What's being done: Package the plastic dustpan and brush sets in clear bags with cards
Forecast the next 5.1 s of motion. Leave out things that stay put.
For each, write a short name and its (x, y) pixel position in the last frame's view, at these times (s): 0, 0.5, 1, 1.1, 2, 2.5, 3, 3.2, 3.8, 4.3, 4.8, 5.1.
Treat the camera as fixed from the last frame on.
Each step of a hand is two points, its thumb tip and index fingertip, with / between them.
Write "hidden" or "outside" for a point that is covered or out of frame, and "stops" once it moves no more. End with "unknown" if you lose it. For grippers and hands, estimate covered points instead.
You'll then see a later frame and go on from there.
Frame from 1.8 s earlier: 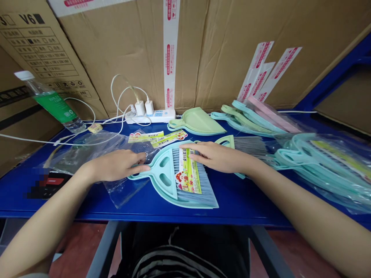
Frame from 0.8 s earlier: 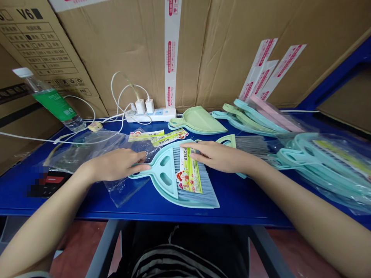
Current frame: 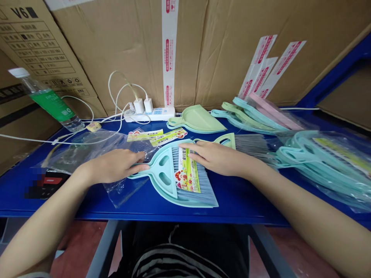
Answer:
light blue dustpan and brush set: (174, 175) (174, 174) (175, 175) (175, 175) (175, 176) (175, 175) (174, 176) (174, 176) (175, 176) (175, 173) (168, 171) (167, 159)
colorful label card: (188, 171) (188, 171) (188, 171) (188, 171) (190, 171) (190, 171) (189, 171) (189, 171) (189, 171) (188, 169) (182, 167) (181, 156)
left hand: (149, 166)/(140, 167) (150, 166)/(143, 164) (150, 165)/(141, 166) (150, 166)/(140, 167) (150, 167)/(139, 169) (150, 166)/(139, 168) (150, 167)/(138, 170) (150, 167)/(139, 169) (138, 156)/(129, 162) (153, 175)/(137, 174) (143, 172)/(138, 169) (143, 164)/(140, 163)
right hand: (189, 153)/(177, 147) (188, 154)/(176, 147) (188, 155)/(176, 148) (188, 154)/(177, 148) (186, 182)/(178, 160) (187, 176)/(174, 158) (202, 149)/(194, 139) (202, 147)/(195, 144) (190, 148)/(191, 144) (188, 158)/(185, 140) (186, 152)/(183, 127) (181, 150)/(183, 125)

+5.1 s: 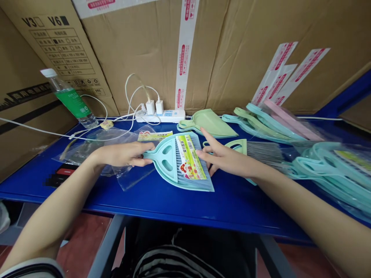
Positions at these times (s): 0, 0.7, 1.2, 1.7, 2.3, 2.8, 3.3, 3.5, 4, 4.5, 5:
light blue dustpan and brush set: (177, 160) (181, 155) (192, 151) (203, 149) (190, 157) (189, 157) (186, 158) (183, 159) (181, 158) (169, 158) (162, 157)
colorful label card: (190, 158) (193, 152) (207, 149) (219, 145) (204, 153) (203, 153) (201, 154) (197, 157) (195, 156) (184, 155) (177, 156)
clear plastic bag: (133, 170) (133, 170) (133, 170) (139, 160) (141, 164) (153, 170) (156, 165) (156, 165) (158, 164) (165, 163) (167, 163)
left hand: (155, 162)/(151, 162) (159, 159)/(157, 159) (151, 157)/(144, 155) (148, 147)/(145, 151) (138, 132)/(132, 138) (138, 147)/(137, 152) (147, 150)/(143, 154) (148, 150)/(143, 154) (141, 152)/(140, 156) (132, 148)/(130, 151) (126, 146)/(123, 149)
right hand: (192, 151)/(194, 127) (195, 150)/(186, 142) (208, 151)/(203, 136) (216, 146)/(211, 130) (204, 153)/(197, 138) (203, 152)/(197, 137) (199, 154)/(194, 141) (198, 157)/(192, 143) (198, 154)/(193, 142) (197, 159)/(194, 147) (198, 161)/(188, 153)

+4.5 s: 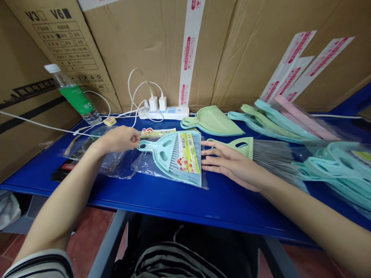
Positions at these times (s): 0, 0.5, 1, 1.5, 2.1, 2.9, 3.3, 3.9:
light blue dustpan and brush set: (172, 155) (164, 154) (164, 155) (165, 155) (165, 155) (161, 155) stops
colorful label card: (187, 153) (180, 154) (180, 154) (180, 154) (180, 153) (176, 153) stops
left hand: (134, 145)/(132, 147) (129, 143)/(126, 145) (130, 143)/(126, 145) (130, 143)/(126, 144) (130, 142)/(127, 144) (126, 143)/(122, 145) (126, 143)/(124, 145) (140, 142)/(142, 146)
right hand: (201, 157)/(198, 144) (202, 159)/(192, 151) (198, 165)/(188, 159) (194, 175)/(180, 164) (192, 179)/(177, 167) (193, 174)/(185, 145) (193, 177)/(187, 156) (192, 177)/(188, 156)

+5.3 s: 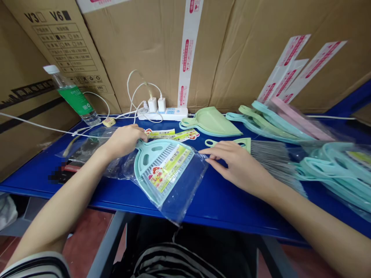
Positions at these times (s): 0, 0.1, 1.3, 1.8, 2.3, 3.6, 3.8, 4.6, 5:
light blue dustpan and brush set: (161, 165) (158, 168) (159, 167) (159, 167) (160, 166) (170, 168) (170, 169) (173, 163) (180, 160)
colorful label card: (169, 168) (165, 173) (163, 173) (164, 173) (165, 172) (174, 177) (174, 178) (177, 173) (183, 170)
clear plastic bag: (169, 177) (165, 181) (164, 180) (164, 181) (165, 179) (174, 181) (174, 183) (177, 176) (183, 171)
left hand: (132, 140)/(144, 145) (137, 137)/(146, 140) (145, 140)/(156, 141) (144, 141)/(159, 142) (144, 141)/(155, 142) (157, 139)/(159, 139) (156, 138)/(155, 142) (157, 135)/(162, 136) (166, 140)/(171, 135)
right hand: (207, 156)/(196, 156) (205, 157)/(197, 157) (196, 172)/(183, 159) (197, 171)/(182, 160) (199, 172)/(180, 160) (209, 184)/(184, 165) (207, 184)/(185, 163) (214, 183)/(188, 162) (221, 182)/(194, 161)

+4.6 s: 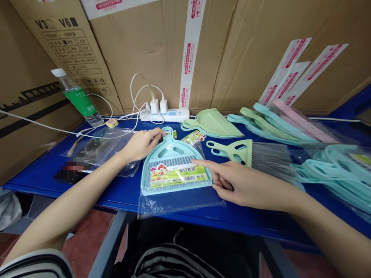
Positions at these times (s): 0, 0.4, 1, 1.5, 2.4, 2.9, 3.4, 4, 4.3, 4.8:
light blue dustpan and brush set: (174, 164) (181, 161) stops
colorful label card: (178, 174) (185, 171) stops
clear plastic bag: (178, 176) (185, 172) stops
left hand: (159, 136)/(164, 137) (168, 141)/(173, 136) (168, 141)/(171, 135) (163, 141)/(168, 139) (156, 140)/(156, 142) (159, 148)/(164, 148) (158, 148)/(163, 148) stops
right hand: (215, 183)/(189, 163) (222, 183)/(195, 161) (211, 186)/(196, 160) (212, 187)/(194, 163) (215, 181)/(201, 154) (238, 134)/(221, 132) (236, 141)/(229, 147) (233, 142)/(224, 143) stops

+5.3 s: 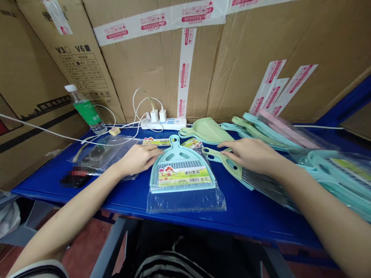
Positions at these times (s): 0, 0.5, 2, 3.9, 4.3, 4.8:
right hand: (223, 149)/(218, 148) (225, 149)/(219, 149) (236, 145)/(232, 150) (254, 127)/(249, 132) (255, 133)/(244, 132) (251, 139)/(242, 134)

